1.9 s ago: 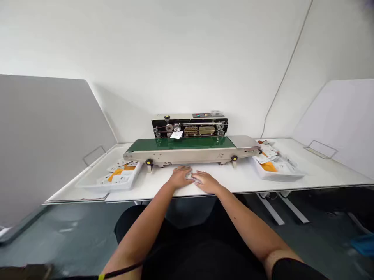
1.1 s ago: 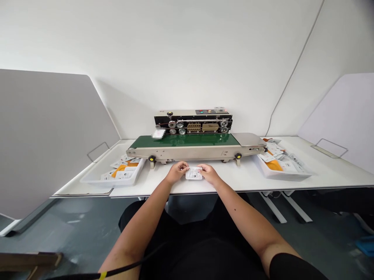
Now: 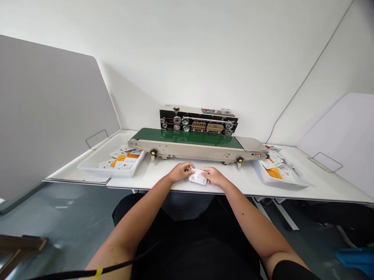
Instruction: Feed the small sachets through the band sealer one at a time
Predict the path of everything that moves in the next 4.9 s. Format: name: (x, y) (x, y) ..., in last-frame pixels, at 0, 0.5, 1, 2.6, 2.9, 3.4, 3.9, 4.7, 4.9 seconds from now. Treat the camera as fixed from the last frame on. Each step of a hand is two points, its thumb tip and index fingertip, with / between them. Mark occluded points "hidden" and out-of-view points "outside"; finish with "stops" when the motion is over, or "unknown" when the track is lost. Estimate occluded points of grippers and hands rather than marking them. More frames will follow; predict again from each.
white sachet: (199, 177) (246, 121) (228, 130) (199, 124) (199, 124) (199, 124) (199, 124) hidden hidden
orange sachet: (274, 173) (274, 173) (274, 173) (274, 169) (274, 169) (272, 170) (295, 166) (195, 172) (191, 173)
right hand: (201, 174)/(199, 175) (248, 126)/(247, 126) (227, 132)/(230, 131) (271, 174)/(274, 163) unknown

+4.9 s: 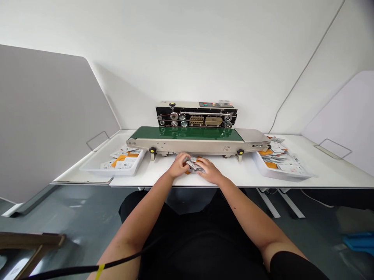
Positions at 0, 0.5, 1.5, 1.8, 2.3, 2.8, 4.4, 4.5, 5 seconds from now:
orange sachet: (190, 169) (201, 162) (198, 172) (198, 172) (199, 168) (194, 168) (197, 168) (210, 142) (234, 124)
left hand: (189, 165)/(192, 159) (195, 169)/(198, 163) (194, 168)/(194, 165) (194, 168)/(193, 164) (195, 171)/(195, 161) (193, 165)/(192, 162) (192, 163)/(191, 161) stops
right hand: (197, 172)/(194, 163) (203, 167)/(199, 160) (200, 168)/(198, 165) (200, 169)/(198, 166) (203, 164)/(204, 164) (198, 171)/(196, 162) (202, 164)/(203, 165) (217, 141)/(217, 142) (234, 126)/(236, 124)

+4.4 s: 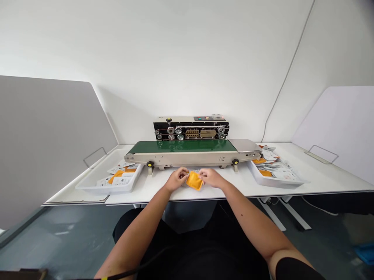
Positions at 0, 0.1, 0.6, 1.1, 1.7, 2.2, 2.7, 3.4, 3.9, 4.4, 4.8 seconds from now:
orange sachet: (195, 180) (206, 153) (227, 136) (213, 136) (197, 137) (197, 137) (197, 137) (197, 137) (197, 137) (197, 137) hidden
white sachet: hidden hidden hidden hidden (190, 178) (194, 178) (195, 176) (191, 178) (193, 169) (224, 136) (214, 137)
right hand: (199, 175)/(200, 176) (212, 153)/(212, 154) (228, 137)/(229, 135) (218, 134)/(220, 133) (196, 180)/(194, 173) (201, 176)/(197, 172) (202, 176)/(197, 172) (197, 177)/(195, 172) (204, 166)/(202, 164) (228, 138)/(228, 136) (219, 137)/(220, 137)

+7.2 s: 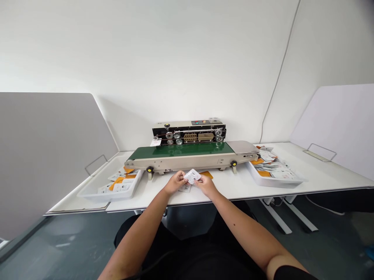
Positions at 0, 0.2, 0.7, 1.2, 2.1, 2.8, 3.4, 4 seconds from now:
white printed sachet: (192, 177) (201, 158) (219, 139) (205, 140) stops
white printed sachet: (185, 187) (185, 187) (185, 187) (185, 187) (186, 179) (191, 184) (190, 175) (220, 139)
right hand: (194, 180)/(193, 177) (202, 160)/(201, 158) (220, 140)/(222, 139) (211, 139)/(213, 136) (195, 185)/(194, 174) (196, 182)/(194, 181) (192, 178)/(192, 177) (220, 139)/(222, 139)

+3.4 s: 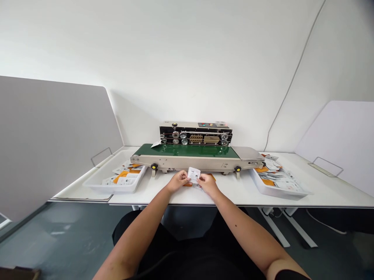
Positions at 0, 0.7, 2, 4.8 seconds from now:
white printed sachet: (194, 175) (226, 143) (193, 141) hidden
orange sachet: (188, 184) (188, 184) (192, 178) (212, 142)
left hand: (191, 179)/(186, 178) (192, 179)/(190, 179) (194, 183)/(196, 177) (192, 180)/(190, 177)
right hand: (196, 178)/(196, 178) (226, 142)/(228, 143) (203, 190)/(202, 180) (225, 143)/(226, 140)

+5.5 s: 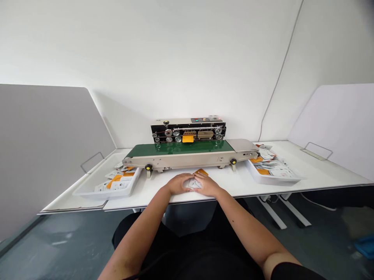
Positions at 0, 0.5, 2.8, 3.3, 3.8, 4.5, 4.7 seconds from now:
white printed sachet: (192, 184) (194, 185) (192, 188) (228, 136) (209, 138) (190, 140) (190, 140)
white printed sachet: (201, 185) (199, 186) hidden (193, 186) (193, 186) (192, 181) (192, 180)
left hand: (192, 192)/(195, 176) (192, 194)/(195, 175) (190, 182)/(187, 179) (187, 177)/(186, 176) (189, 180)/(187, 178) (193, 186)/(196, 184) (188, 176)/(190, 178)
right hand: (194, 190)/(192, 176) (197, 191)/(192, 179) (197, 182)/(196, 179) (231, 136)/(231, 135) (213, 135)/(215, 134) (191, 192)/(189, 175) (193, 190)/(191, 177)

